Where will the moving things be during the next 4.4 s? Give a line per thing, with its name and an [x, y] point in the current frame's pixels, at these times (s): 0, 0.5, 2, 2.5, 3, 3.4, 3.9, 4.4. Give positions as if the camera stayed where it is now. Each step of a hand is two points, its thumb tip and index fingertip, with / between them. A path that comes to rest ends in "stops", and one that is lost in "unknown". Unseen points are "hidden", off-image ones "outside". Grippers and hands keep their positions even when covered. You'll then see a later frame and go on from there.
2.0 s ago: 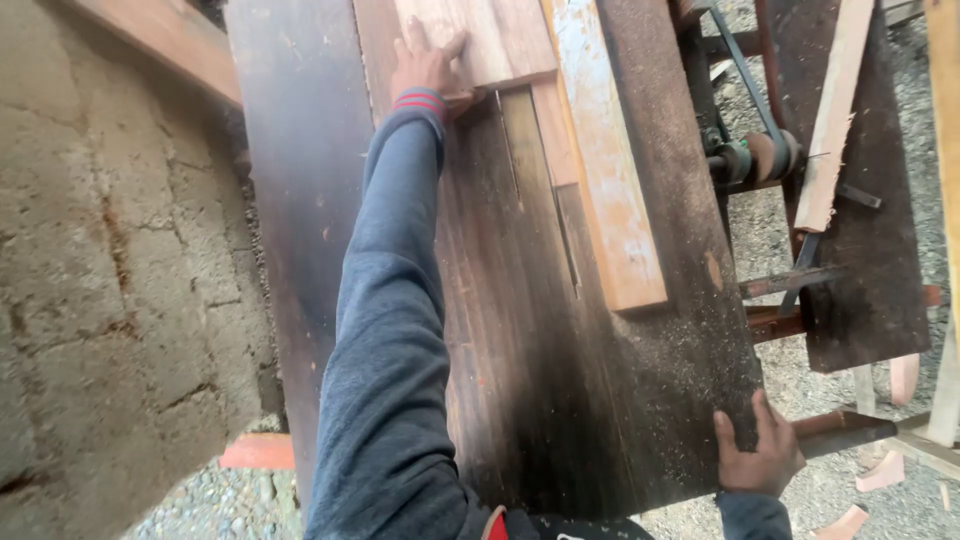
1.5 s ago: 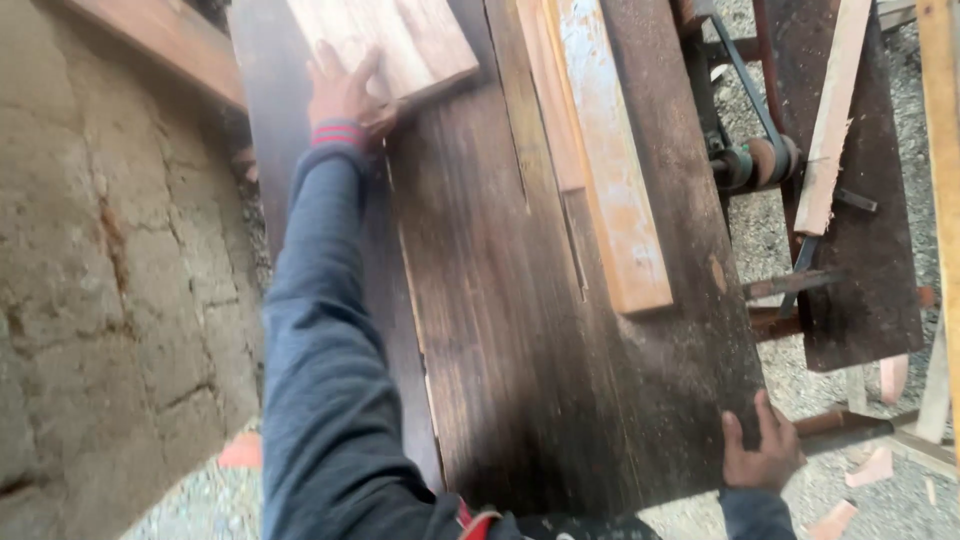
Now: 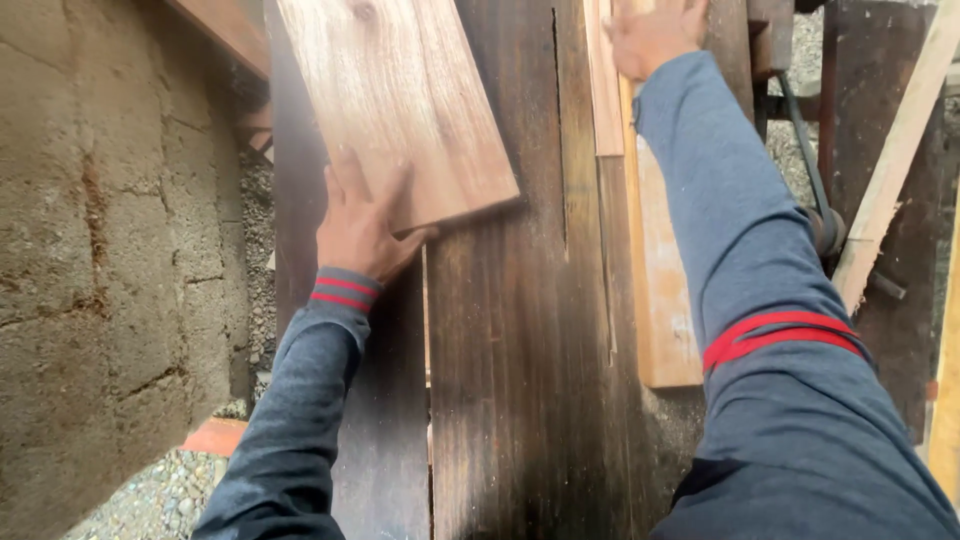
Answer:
wide pinkish wooden board: [393, 83] [401, 180] outside outside [612, 528] [607, 495] [599, 455] [592, 402]
left hand: [434, 234]/[406, 161] [435, 380]/[423, 310] outside [541, 484]/[513, 454] outside/[512, 498] [547, 496]/[508, 458] [537, 454]/[501, 420] [540, 401]/[502, 366]
right hand: [604, 21]/outside [649, 139]/[654, 94] outside outside outside outside outside outside/[664, 512]

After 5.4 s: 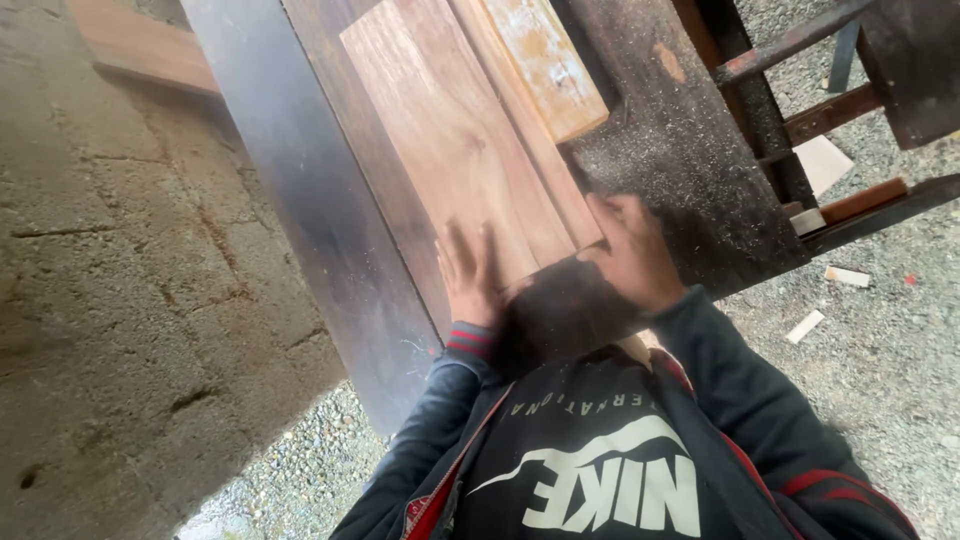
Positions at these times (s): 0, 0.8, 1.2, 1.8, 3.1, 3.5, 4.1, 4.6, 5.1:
wide pinkish wooden board: [471, 135] [435, 84] [409, 47] [393, 6] outside outside outside outside [292, 79]
left hand: [540, 283]/[487, 224] [501, 219]/[445, 165] [480, 175]/[425, 124] [449, 112]/[395, 62] outside outside outside outside [379, 206]/[332, 168]
right hand: [583, 257]/[589, 197] [688, 214]/[747, 164] [677, 217]/[742, 166] [664, 216]/[735, 159] outside outside outside outside outside

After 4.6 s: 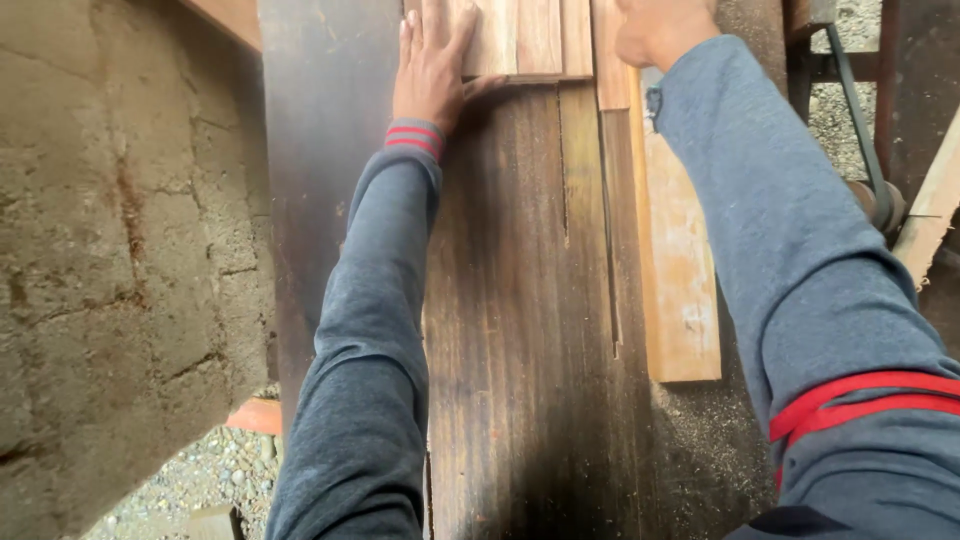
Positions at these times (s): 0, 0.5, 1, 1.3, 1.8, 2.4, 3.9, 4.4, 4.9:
wide pinkish wooden board: [510, 30] [412, 196] [390, 506] outside outside [592, 516] [587, 406] [584, 348] [598, 386]
left hand: [505, 79]/[473, 12] [437, 375]/[407, 318] outside outside outside outside/[492, 490] [535, 416]/[492, 378] [530, 351]/[486, 315] [534, 451]/[495, 406]
right hand: [646, 40]/[633, 24] [683, 68]/[699, 88] outside outside outside outside outside [647, 518]/[660, 504] outside

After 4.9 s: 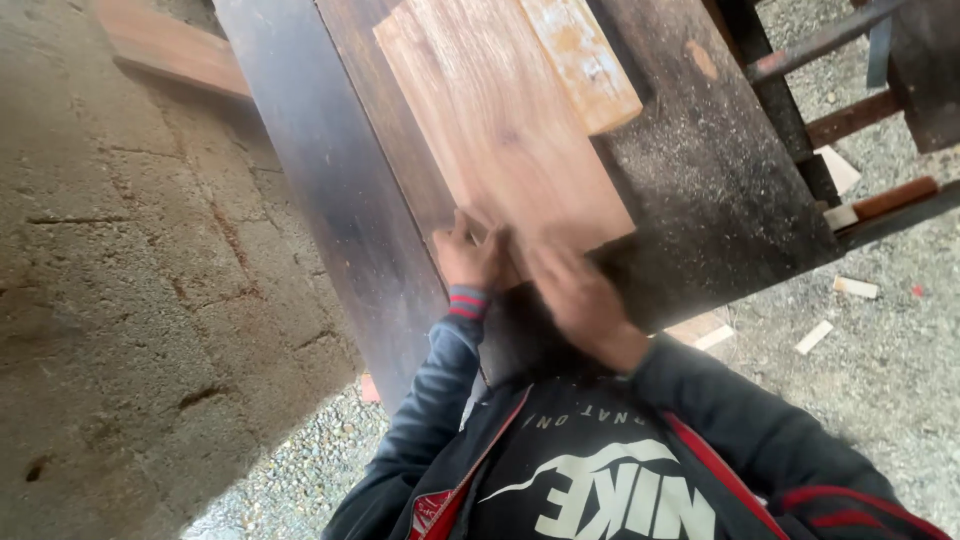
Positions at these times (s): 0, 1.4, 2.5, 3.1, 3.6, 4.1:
wide pinkish wooden board: [501, 132] [464, 36] outside outside outside [289, 71]
left hand: [504, 230]/[465, 212] [462, 132]/[440, 140] [420, 49]/[398, 61] outside/[369, 12] [316, 38]/[311, 44] [285, 169]/[288, 171]
right hand: [537, 281]/[521, 260] [472, 169]/[469, 168] [411, 70]/[404, 66] [379, 0]/outside [288, 9]/outside outside

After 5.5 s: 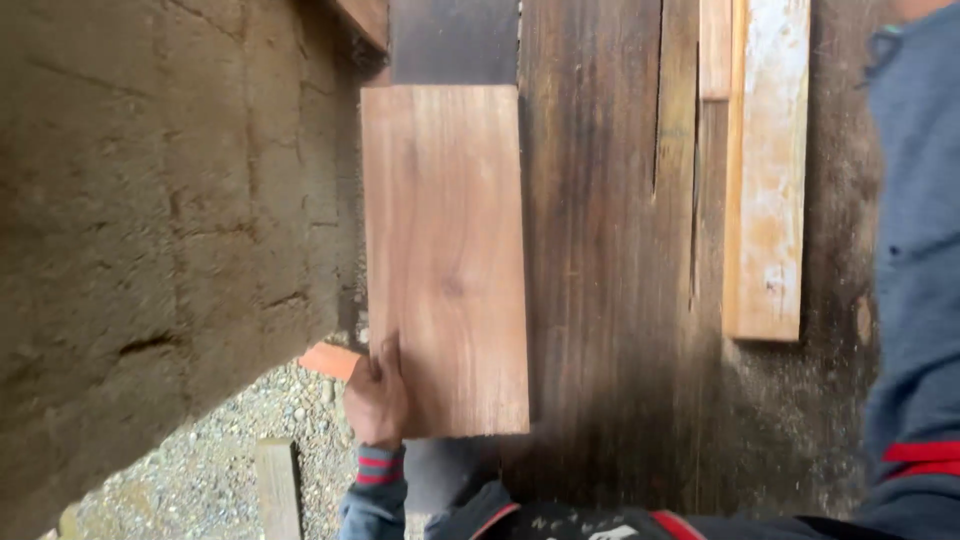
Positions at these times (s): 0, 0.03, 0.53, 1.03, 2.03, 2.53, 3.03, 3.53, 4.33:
wide pinkish wooden board: [446, 261] [445, 267] [550, 372] outside [658, 470] [662, 446] [667, 410] [665, 374] [668, 313]
left hand: [389, 338]/[387, 388] [387, 346]/[386, 395] [429, 487]/[401, 510] [560, 509]/[577, 507] [632, 439]/[568, 378] [627, 398]/[567, 345] [626, 356]/[568, 307] [623, 316]/[571, 272] [622, 250]/[573, 211]

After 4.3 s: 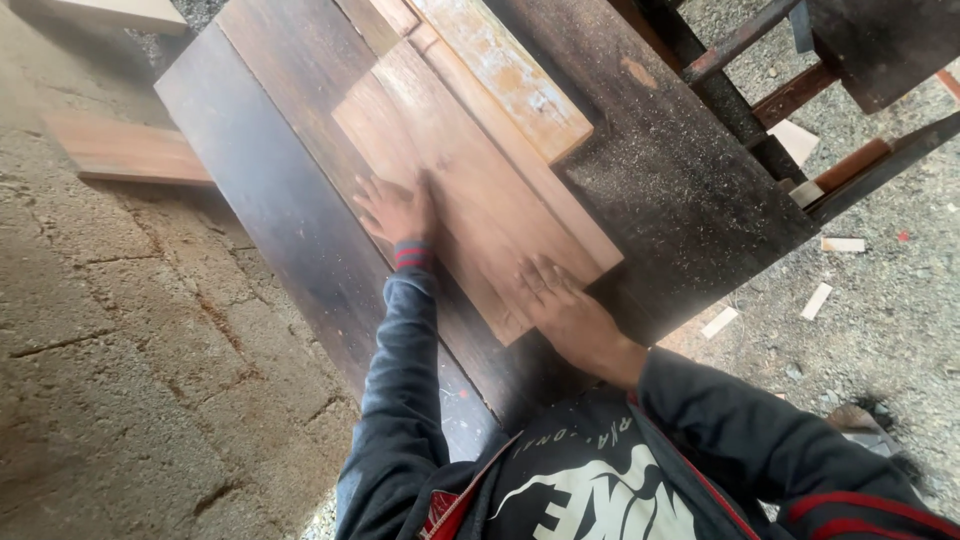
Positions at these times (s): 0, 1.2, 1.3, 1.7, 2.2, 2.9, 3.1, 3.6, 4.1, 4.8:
wide pinkish wooden board: [474, 187] [427, 138] [423, 134] [420, 132] [407, 108] [405, 108] [400, 103] [394, 105] [388, 101] [356, 76]
left hand: [421, 174]/[375, 178] [457, 209]/[418, 196] [449, 202]/[412, 190] [426, 182]/[393, 169] [402, 153]/[374, 143] [384, 144]/[362, 120] [402, 151]/[403, 133] [451, 205]/[436, 132] [436, 192]/[426, 123] [407, 159]/[395, 92]
right hand: [543, 313]/[517, 282] [507, 298]/[497, 266] [542, 295]/[538, 265] [710, 224]/[737, 190] [719, 215]/[761, 173] [711, 214]/[755, 172] [714, 214]/[758, 171] [716, 214]/[761, 174] [714, 216]/[759, 173] [705, 214]/[750, 172]

